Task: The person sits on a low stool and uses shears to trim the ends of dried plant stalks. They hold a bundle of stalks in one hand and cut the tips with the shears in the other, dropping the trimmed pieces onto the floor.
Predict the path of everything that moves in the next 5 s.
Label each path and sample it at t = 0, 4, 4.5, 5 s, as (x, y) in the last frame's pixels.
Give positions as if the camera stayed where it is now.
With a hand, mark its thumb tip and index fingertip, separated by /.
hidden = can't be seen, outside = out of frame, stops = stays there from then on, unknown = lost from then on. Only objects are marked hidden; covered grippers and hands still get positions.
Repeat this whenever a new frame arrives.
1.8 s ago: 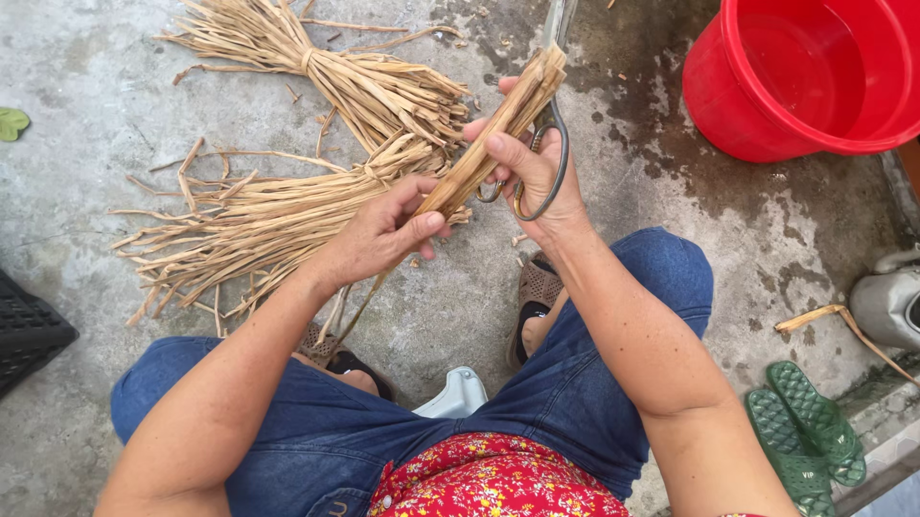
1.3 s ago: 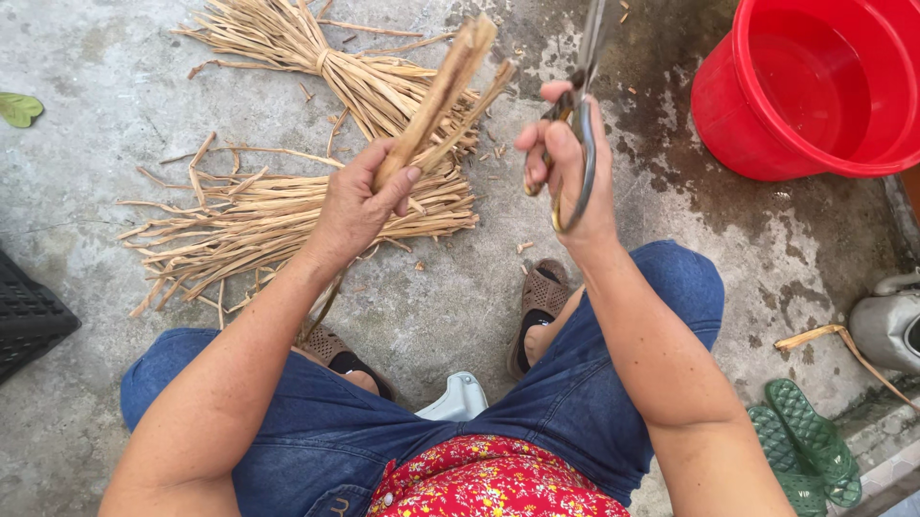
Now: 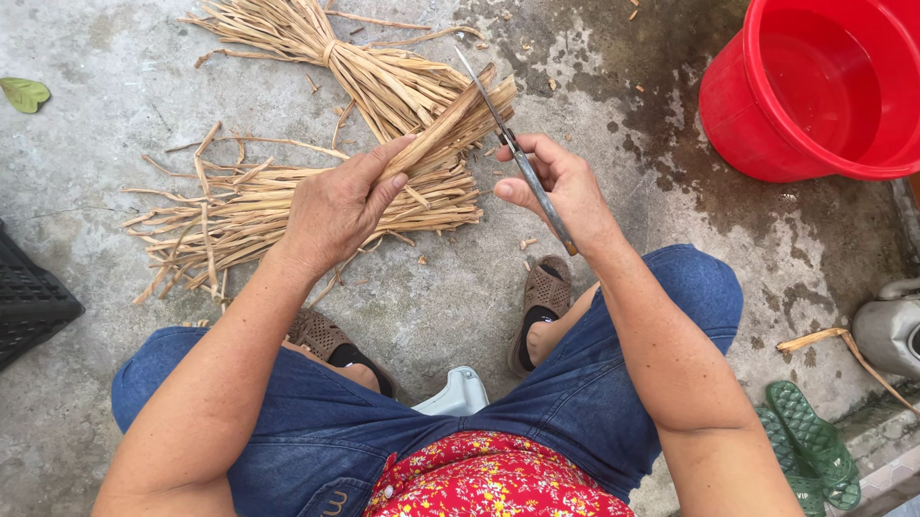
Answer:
metal shears: (515, 148) (488, 177) (508, 161) (525, 144)
small bunch of dried stalks: (395, 169) (89, 116) (82, 158) (75, 205)
left hand: (406, 181)/(407, 138) outside unknown
right hand: (492, 189)/(500, 155) (473, 196)/(471, 197) (499, 162)/(492, 175) (517, 143)/(506, 152)

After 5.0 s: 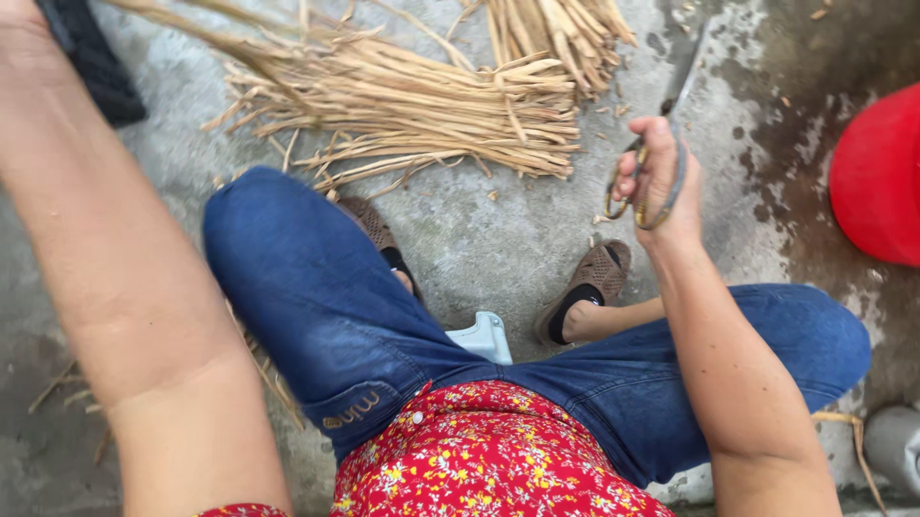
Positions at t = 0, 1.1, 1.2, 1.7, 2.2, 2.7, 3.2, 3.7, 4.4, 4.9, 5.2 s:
metal shears: (666, 126) (809, 126) (820, 123) (852, 108) (840, 108) (865, 99) (737, 108) (702, 114) (679, 117) (762, 97) (730, 105)
small bunch of dried stalks: hidden hidden hidden hidden hidden (520, 67) (497, 110) (482, 103) (486, 114) (459, 92) (455, 92)
left hand: outside (234, 204)/(208, 182) (231, 125)/(198, 96) (452, 160)/(447, 143) (446, 158)/(445, 151) (529, 85)/(528, 84) (506, 133)/(528, 133) (490, 119)/(503, 127) (496, 113)/(483, 149) (470, 114)/(487, 119) (464, 111)/(483, 122)
right hand: (662, 121)/(637, 127) (866, 129)/(813, 129) (875, 137)/(808, 138) (908, 147)/(804, 139) (901, 140)/(796, 134) (909, 102)/(819, 95) (701, 126)/(714, 89) (651, 155)/(683, 99) (633, 160)/(661, 114) (722, 114)/(726, 92) (678, 133)/(701, 96)

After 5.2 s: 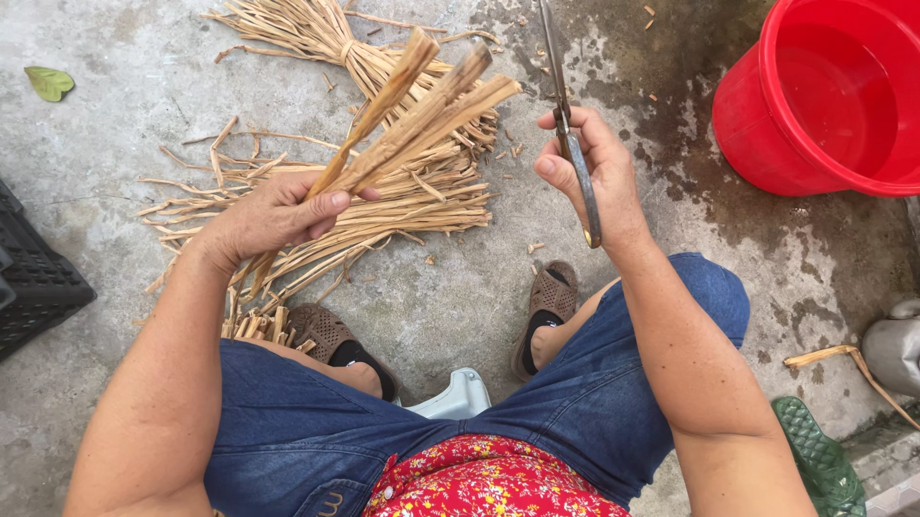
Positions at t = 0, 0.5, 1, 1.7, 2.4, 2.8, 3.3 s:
metal shears: (566, 126) (533, 155) (551, 138) (529, 147) (556, 134) (564, 119) (487, 176)
small bunch of dried stalks: (338, 184) (325, 174) (326, 174) (332, 183) (307, 137) (75, 80) (97, 81)
left hand: (348, 199)/(375, 199) (336, 182)/(361, 181) (342, 184)/(365, 189) (352, 193)/(367, 185) (320, 156)/(338, 148) outside outside
right hand: (531, 162)/(544, 124) (508, 193)/(518, 154) (519, 176)/(530, 138) (506, 186)/(513, 151) (528, 158)/(534, 126) (538, 140)/(542, 119) (486, 183)/(473, 190)

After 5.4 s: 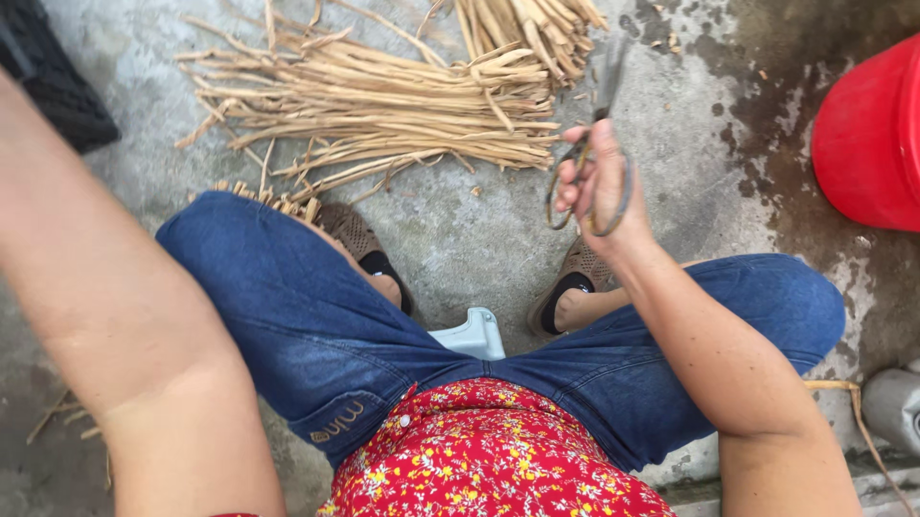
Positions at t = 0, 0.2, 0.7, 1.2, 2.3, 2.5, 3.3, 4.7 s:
metal shears: (599, 132) (628, 123) (711, 110) (774, 88) (790, 96) (789, 95) (779, 80) (666, 114)
small bunch of dried stalks: hidden (3, 161) (166, 324) hidden hidden hidden hidden hidden
small bunch of dried stalks: hidden hidden hidden hidden hidden hidden (455, 33) (449, 76)
left hand: outside (24, 155)/(25, 151) (200, 275)/(183, 264) (205, 235)/(173, 216) (441, 150)/(438, 143) (443, 148)/(442, 143) (456, 56)/(457, 35) (467, 87)/(472, 102)
right hand: (610, 125)/(573, 142) (651, 118)/(604, 130) (745, 103)/(683, 119) (816, 85)/(755, 99) (851, 113)/(756, 120) (849, 106)/(755, 116) (815, 75)/(738, 74) (619, 139)/(649, 91)

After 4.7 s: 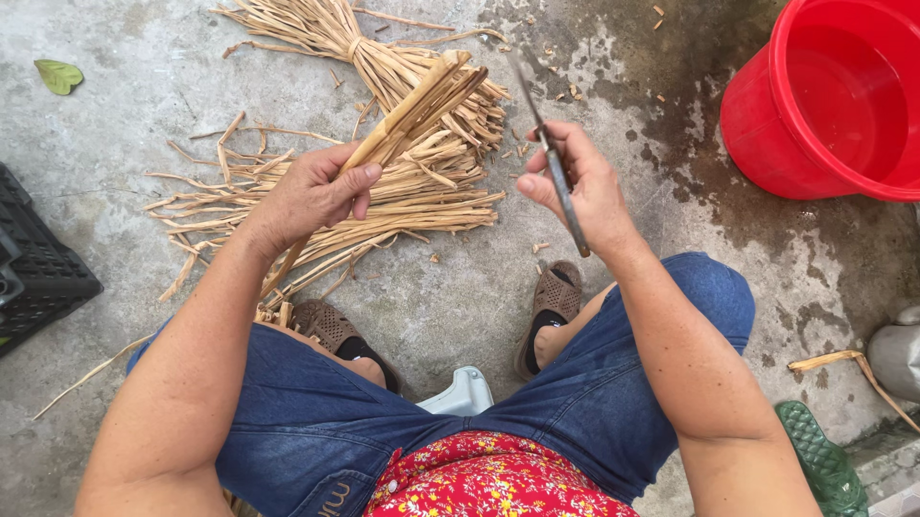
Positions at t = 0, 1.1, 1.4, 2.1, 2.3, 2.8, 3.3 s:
metal shears: (551, 152) (526, 158) (524, 162) (544, 150) (521, 167) (515, 165) (562, 134)
small bunch of dried stalks: (359, 164) (365, 177) (368, 182) (360, 177) (365, 185) (365, 189) (219, 106)
left hand: (376, 169)/(387, 179) (377, 186)/(369, 215) (383, 190)/(379, 217) (375, 181)/(374, 210) (381, 190)/(386, 210) (385, 197)/(371, 216) (211, 66)/(221, 49)
right hand: (516, 182)/(534, 136) (503, 206)/(518, 152) (504, 207)/(514, 158) (514, 192)/(526, 155) (501, 210)/(516, 157) (497, 208)/(512, 172) (530, 165)/(542, 142)

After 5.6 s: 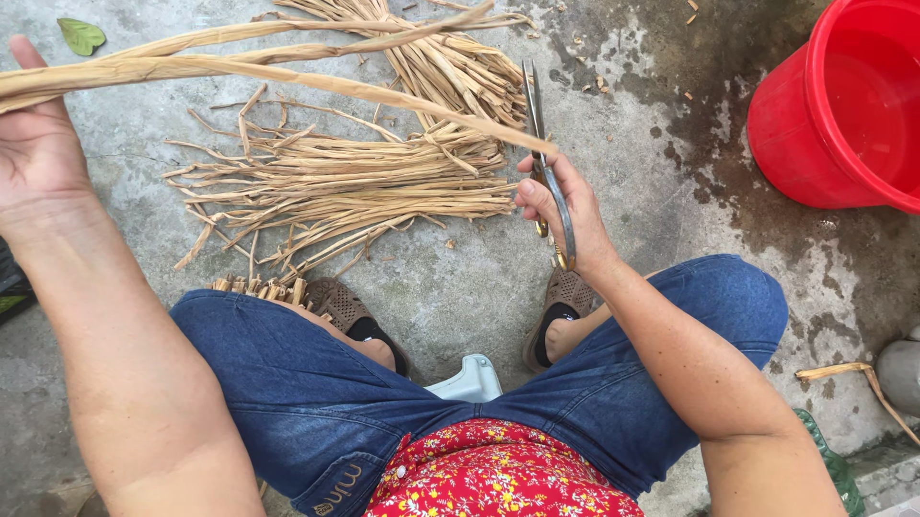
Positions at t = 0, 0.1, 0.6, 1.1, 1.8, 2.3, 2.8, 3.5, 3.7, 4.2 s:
metal shears: (542, 161) (546, 159) (546, 156) (555, 156) (533, 164) (550, 145) (566, 150) (652, 128) (670, 122) (642, 138)
small bunch of dried stalks: (129, 69) (130, 72) (130, 80) (128, 73) (135, 70) (121, 62) (155, 226) (188, 386) hidden hidden
left hand: outside outside outside/(6, 80) outside outside outside unknown
right hand: (524, 181)/(524, 169) (527, 175)/(526, 165) (528, 168)/(525, 166) (538, 161)/(531, 166) (513, 181)/(517, 166) (533, 159)/(527, 163) (565, 153)/(548, 156) (671, 146)/(640, 151) (704, 129)/(665, 137) (680, 137)/(640, 148)

